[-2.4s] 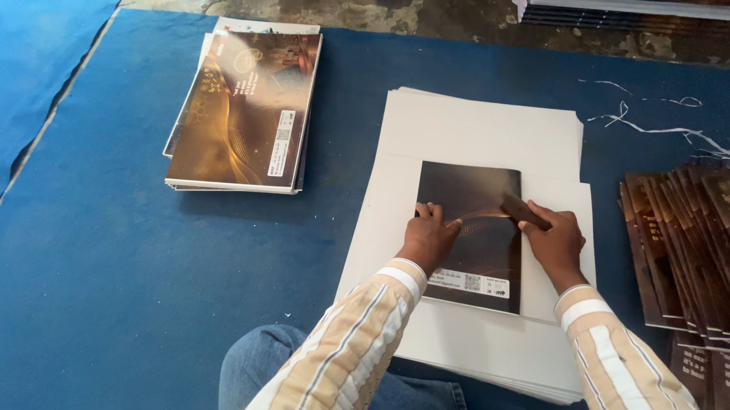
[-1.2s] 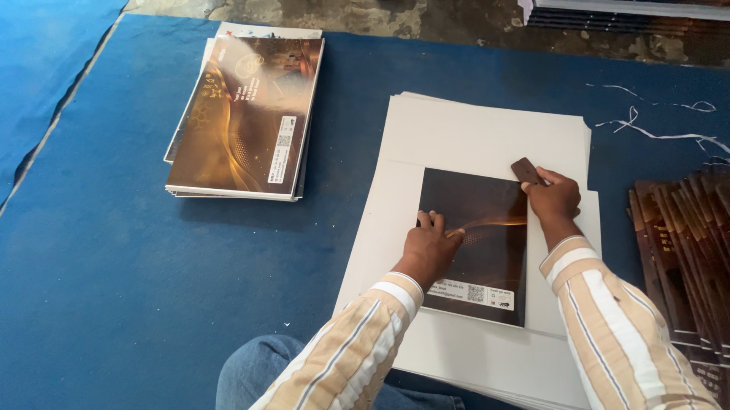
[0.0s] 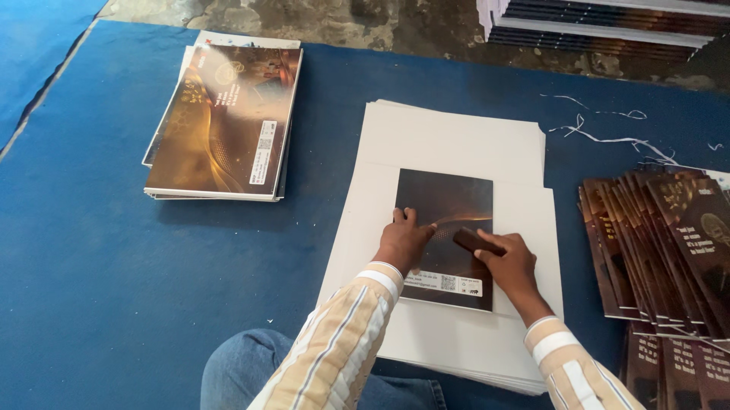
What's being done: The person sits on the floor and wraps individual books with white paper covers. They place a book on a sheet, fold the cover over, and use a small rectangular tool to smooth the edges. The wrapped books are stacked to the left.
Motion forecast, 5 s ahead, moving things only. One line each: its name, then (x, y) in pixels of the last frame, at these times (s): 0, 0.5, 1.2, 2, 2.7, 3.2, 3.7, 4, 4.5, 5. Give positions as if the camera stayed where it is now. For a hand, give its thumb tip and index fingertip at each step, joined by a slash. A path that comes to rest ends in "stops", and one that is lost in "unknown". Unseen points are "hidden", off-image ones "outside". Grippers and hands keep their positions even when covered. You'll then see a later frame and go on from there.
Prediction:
dark wooden smoothing block: (477, 243) (475, 281) (470, 323) (472, 347) stops
brown printed cover with white inside: (445, 238) (444, 239) (441, 240) (441, 243) (451, 232) (609, 177) (726, 142) (702, 221) (696, 240) (696, 250)
left hand: (412, 271)/(434, 225) (410, 272)/(434, 227) (409, 272)/(433, 227) (412, 271)/(421, 226) (375, 248)/(349, 231) (370, 247)/(349, 230) (366, 246)/(347, 229) (371, 247)/(347, 226) (357, 236)/(345, 223) (363, 242)/(350, 231)
right hand: (477, 253)/(479, 233) (472, 292)/(468, 270) (466, 333)/(460, 305) (464, 281)/(502, 267) (480, 267)/(493, 250) (639, 243)/(687, 219) (714, 267)/outside (715, 275)/outside (664, 288)/(689, 256) (558, 280)/(580, 279)

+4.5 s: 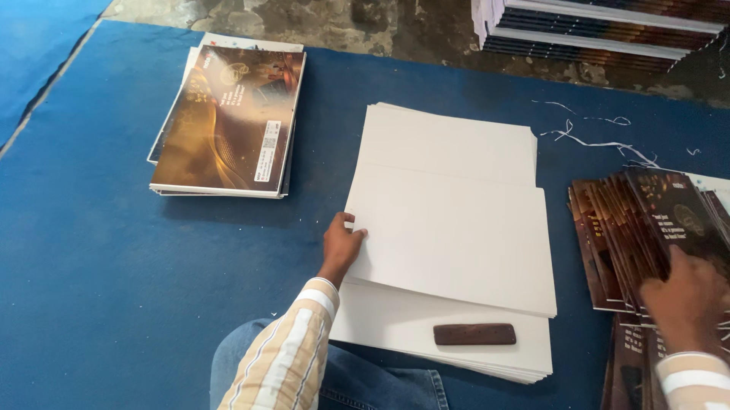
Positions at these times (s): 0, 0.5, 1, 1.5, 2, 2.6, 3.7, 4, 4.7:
brown printed cover with white inside: (682, 233) (663, 230) stops
brown printed cover with white inside: (451, 237) (456, 238) (476, 238) (488, 239) (483, 236) (488, 228) (462, 232) (456, 236) (447, 237)
left hand: (364, 232)/(352, 219) (369, 237)/(356, 227) (376, 233)/(372, 222) (391, 235)/(392, 224) (399, 234)/(394, 220) (393, 232)/(393, 225) (392, 232)/(394, 232) (409, 227)/(396, 229) (399, 234)/(394, 229)
right hand: (654, 282)/(676, 251) (555, 275)/(575, 274) (571, 271)/(574, 279) (576, 255)/(587, 264) (526, 222)/(520, 214) (501, 232)/(522, 198) (476, 231)/(493, 200) (463, 236)/(488, 198) (443, 236)/(476, 197)

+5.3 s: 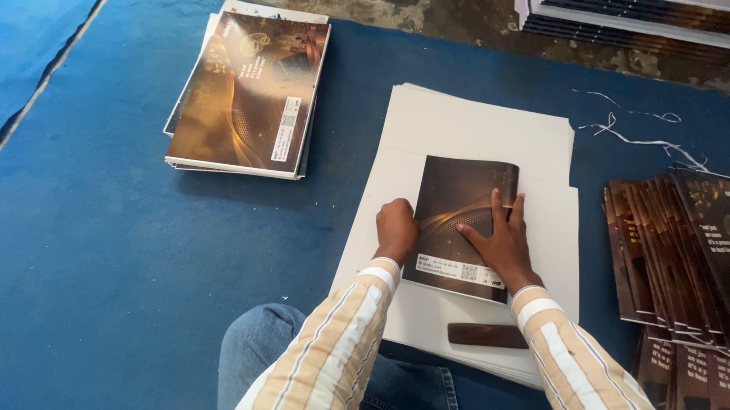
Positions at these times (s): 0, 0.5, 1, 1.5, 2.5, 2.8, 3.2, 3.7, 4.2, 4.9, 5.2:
dark wooden smoothing block: (489, 335) (489, 335) (489, 335) (489, 335) (489, 335) (489, 330) (486, 317) (486, 281) (505, 259) (514, 226) (520, 204)
left hand: (407, 218)/(410, 216) (417, 218)/(411, 216) (429, 217)/(427, 214) (436, 261)/(435, 225) (443, 247)/(460, 208) (442, 245)/(460, 206) (444, 245)/(460, 205) (441, 253)/(461, 206) stops

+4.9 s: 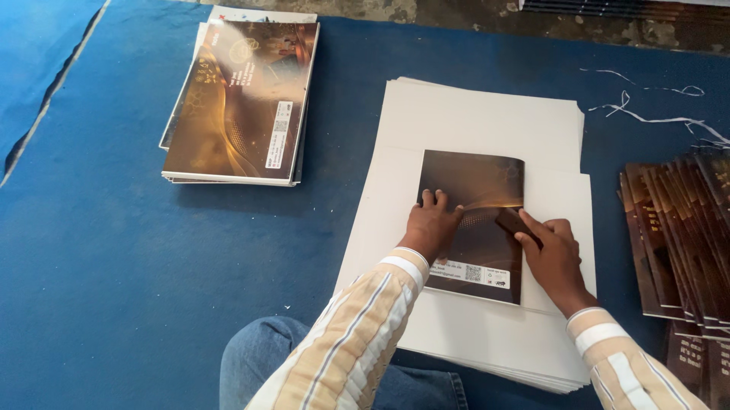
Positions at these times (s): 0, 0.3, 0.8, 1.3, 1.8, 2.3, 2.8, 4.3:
dark wooden smoothing block: (517, 227) (522, 203) (525, 180) (526, 160) (524, 159) (514, 182) (505, 208) (501, 297)
right hand: (518, 236)/(521, 213) (521, 215)/(526, 192) (522, 190)/(530, 170) (522, 167)/(531, 151) (520, 167)/(529, 149) (513, 191)/(519, 171) (504, 216)/(508, 193) (501, 310)/(492, 289)

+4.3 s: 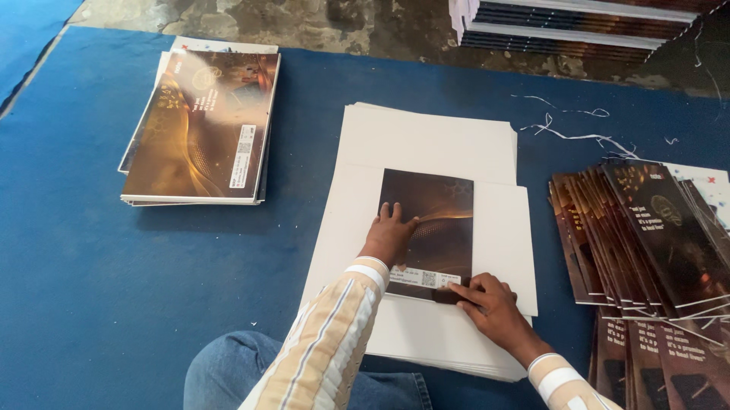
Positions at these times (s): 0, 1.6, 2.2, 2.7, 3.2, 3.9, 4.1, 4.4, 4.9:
dark wooden smoothing block: (459, 296) (463, 339) stops
brown printed cover with white inside: (424, 237) (431, 235) (549, 159) (678, 127) (645, 225) (652, 226) stops
left hand: (399, 269)/(418, 217) (369, 234)/(343, 224) (371, 243)/(342, 230) (371, 245)/(341, 230) (371, 244)/(341, 231) (371, 245)/(340, 230) (369, 244)/(338, 228) (362, 238)/(337, 228) (352, 231)/(342, 231)
right hand: (460, 308)/(450, 289) (449, 282)/(485, 264) (590, 224)/(597, 214) (674, 251)/(692, 225) (638, 285)/(652, 245) (510, 278)/(531, 283) (512, 282)/(532, 282) (522, 283)/(532, 279) (551, 279)/(550, 274)

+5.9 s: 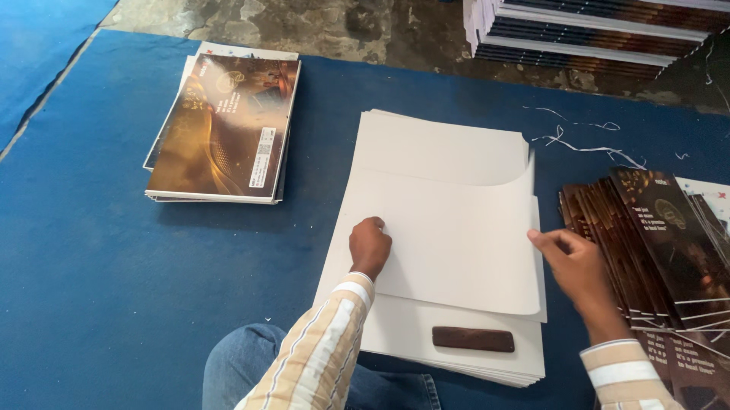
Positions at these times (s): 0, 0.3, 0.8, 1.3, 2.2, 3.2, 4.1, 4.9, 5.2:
dark wooden smoothing block: (472, 339) (472, 339) (472, 339) (472, 339) (472, 339) (472, 339) (472, 339) (466, 333) (463, 292)
brown printed cover with white inside: (459, 239) (466, 236) (466, 230) (442, 237) stops
left hand: (379, 236)/(382, 225) (380, 237)/(384, 227) (378, 238)/(382, 229) (378, 235)/(382, 230) (391, 237)/(383, 229) (385, 234)/(390, 215) (407, 267)/(407, 237) (411, 248)/(411, 231) (420, 248)/(414, 224)
right hand: (532, 237)/(534, 247) (509, 237)/(504, 222) (474, 242)/(496, 208) (450, 241)/(464, 209) (444, 245)/(463, 209) (439, 248)/(457, 214) (454, 247)/(462, 218) (477, 339)/(470, 330) (475, 304)/(462, 277)

